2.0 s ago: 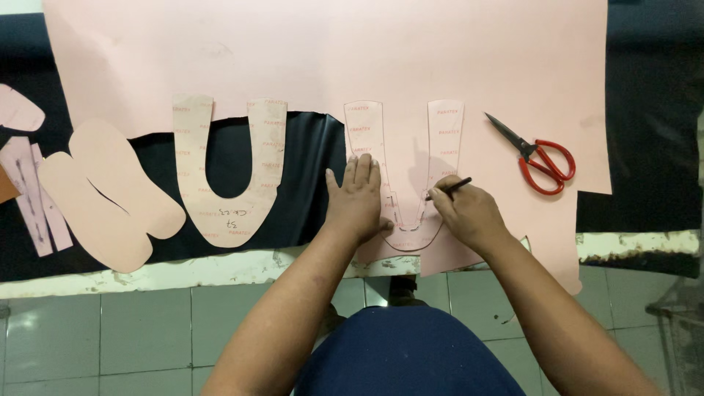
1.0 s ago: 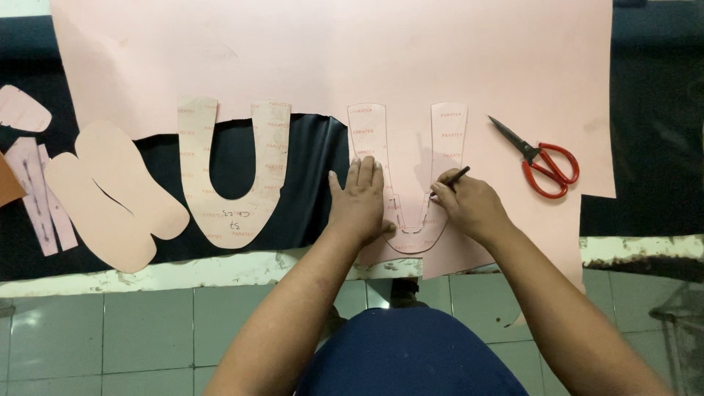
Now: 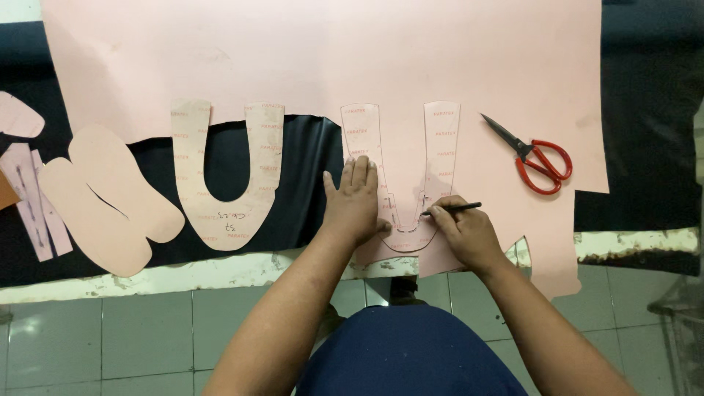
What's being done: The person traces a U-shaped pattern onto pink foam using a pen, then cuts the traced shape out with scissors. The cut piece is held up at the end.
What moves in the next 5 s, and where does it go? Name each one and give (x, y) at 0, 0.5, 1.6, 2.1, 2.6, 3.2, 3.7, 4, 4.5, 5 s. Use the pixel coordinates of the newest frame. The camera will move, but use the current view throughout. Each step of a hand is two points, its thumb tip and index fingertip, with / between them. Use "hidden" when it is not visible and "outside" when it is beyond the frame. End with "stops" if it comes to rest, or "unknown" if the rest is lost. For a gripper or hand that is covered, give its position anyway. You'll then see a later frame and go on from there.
black pen: (452, 209) (441, 216) (424, 170) (411, 174) (447, 168) (477, 158) (468, 161) (478, 157) (455, 189) (511, 182)
pink U-shaped pattern with slots: (407, 241) (407, 241) (407, 241) (407, 241) (407, 241) (407, 241) (407, 241) (407, 241) (391, 211) (340, 225)
left hand: (388, 229)/(369, 161) (389, 226)/(371, 160) (395, 201)/(378, 161) (395, 205)/(378, 165) (392, 202)/(376, 163) (410, 189)/(402, 150) (407, 192)/(401, 153) (400, 199)/(392, 159) (369, 169)/(342, 155) (309, 194)/(306, 191)
right hand: (435, 208)/(437, 208) (423, 215)/(422, 209) (403, 169)/(402, 166) (394, 176)/(395, 173) (423, 159)/(422, 155) (454, 156)/(453, 154) (448, 161)/(449, 160) (459, 156)/(454, 161) (442, 186)/(432, 190) (489, 170)/(482, 167)

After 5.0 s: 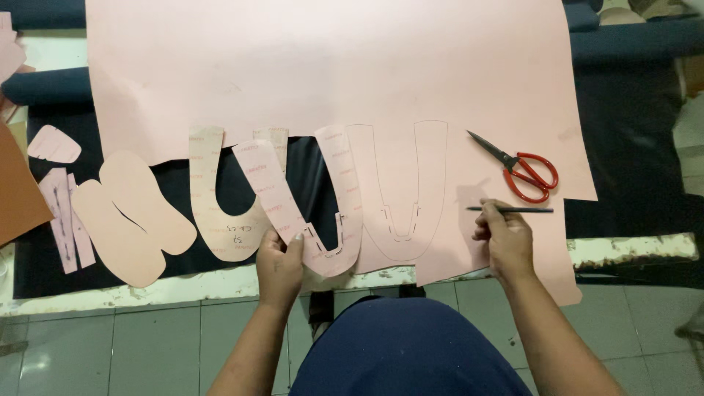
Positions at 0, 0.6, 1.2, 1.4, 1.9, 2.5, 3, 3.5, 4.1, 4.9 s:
black pen: (509, 209) (469, 217) (468, 227) (474, 225) (485, 213) (444, 201) (454, 200) (445, 205) (441, 206) (447, 202)
pink U-shaped pattern with slots: (331, 265) (315, 265) (335, 266) (290, 209) (253, 173) stops
beige U-shaped pattern marked 37: (234, 235) (234, 235) (234, 235) (234, 235) (242, 242) (364, 232) (403, 244) (397, 249) stops
left hand: (299, 233)/(297, 229) (280, 227)/(264, 216) (280, 228)/(281, 215) (238, 188)/(230, 173) (213, 199)/(166, 185) (304, 199)/(313, 197) (369, 228)/(353, 194) (361, 228)/(347, 196) stops
right hand: (485, 197)/(477, 195) (452, 207)/(459, 179) (448, 228)/(463, 193) (454, 227)/(469, 194) (464, 205)/(483, 184) (425, 200)/(426, 193) (430, 211)/(443, 206) (424, 223)/(447, 209) (424, 222)/(450, 184) (429, 219)/(442, 178)

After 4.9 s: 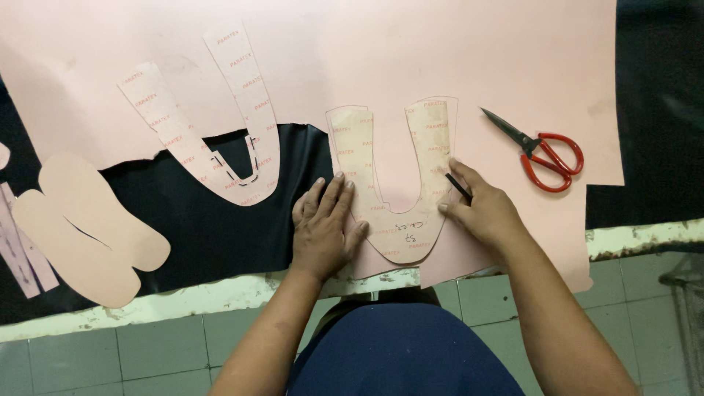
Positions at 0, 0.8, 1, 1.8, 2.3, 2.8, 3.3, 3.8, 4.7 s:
black pen: (460, 189) (449, 194) (447, 194) (447, 194) (447, 193) (447, 195) (447, 195) (450, 200) (452, 202)
left hand: (365, 223)/(347, 185) (381, 248)/(346, 186) (382, 250)/(346, 187) (373, 240)/(344, 188) (375, 240)/(346, 191) (377, 239)/(346, 191) (374, 234)/(348, 189) (368, 229)/(349, 189) (360, 216)/(343, 174)
right hand: (440, 209)/(455, 161) (424, 243)/(454, 171) (423, 244)/(455, 173) (424, 243)/(452, 173) (422, 243)/(451, 174) (424, 239)/(450, 169) (427, 235)/(452, 166) (438, 230)/(454, 167) (437, 228)/(453, 169)

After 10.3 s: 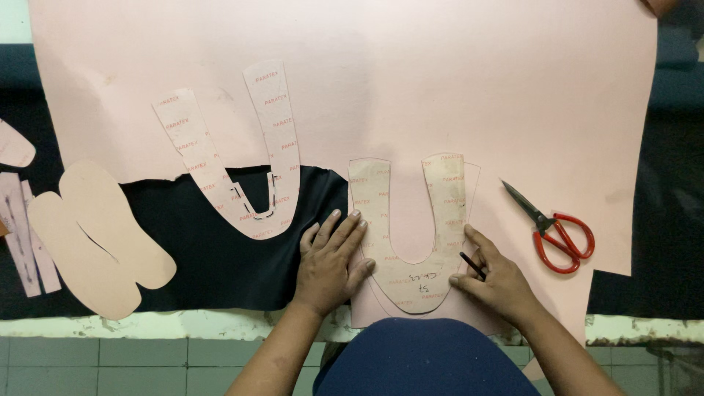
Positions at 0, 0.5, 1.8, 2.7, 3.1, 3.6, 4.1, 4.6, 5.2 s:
left hand: (374, 263)/(363, 223) (373, 263)/(363, 223) (366, 258)/(360, 224) (382, 240)/(371, 194) stops

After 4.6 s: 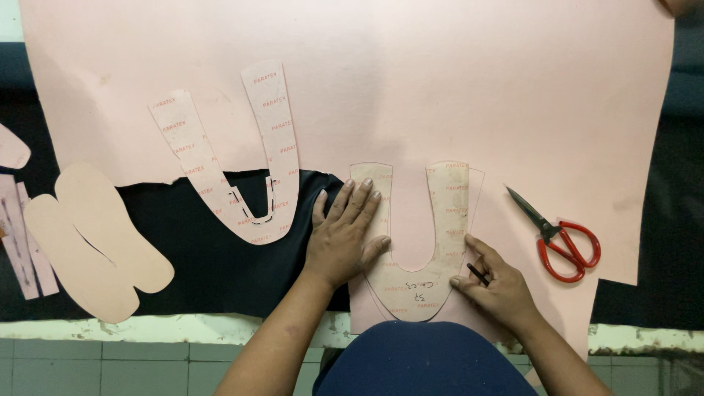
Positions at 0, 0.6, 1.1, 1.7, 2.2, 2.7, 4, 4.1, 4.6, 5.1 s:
black pen: (479, 275) (478, 276) (478, 276) (476, 277) (476, 277) (476, 277) (475, 278) (475, 278) (472, 276) (453, 201)
right hand: (455, 282)/(471, 238) (453, 281)/(469, 239) (453, 282)/(469, 241) (452, 284)/(468, 241) (452, 285)/(467, 242) (448, 281)/(468, 244) (451, 286)/(466, 244) (451, 284)/(466, 245) (450, 281)/(466, 243) (449, 197)/(435, 193)

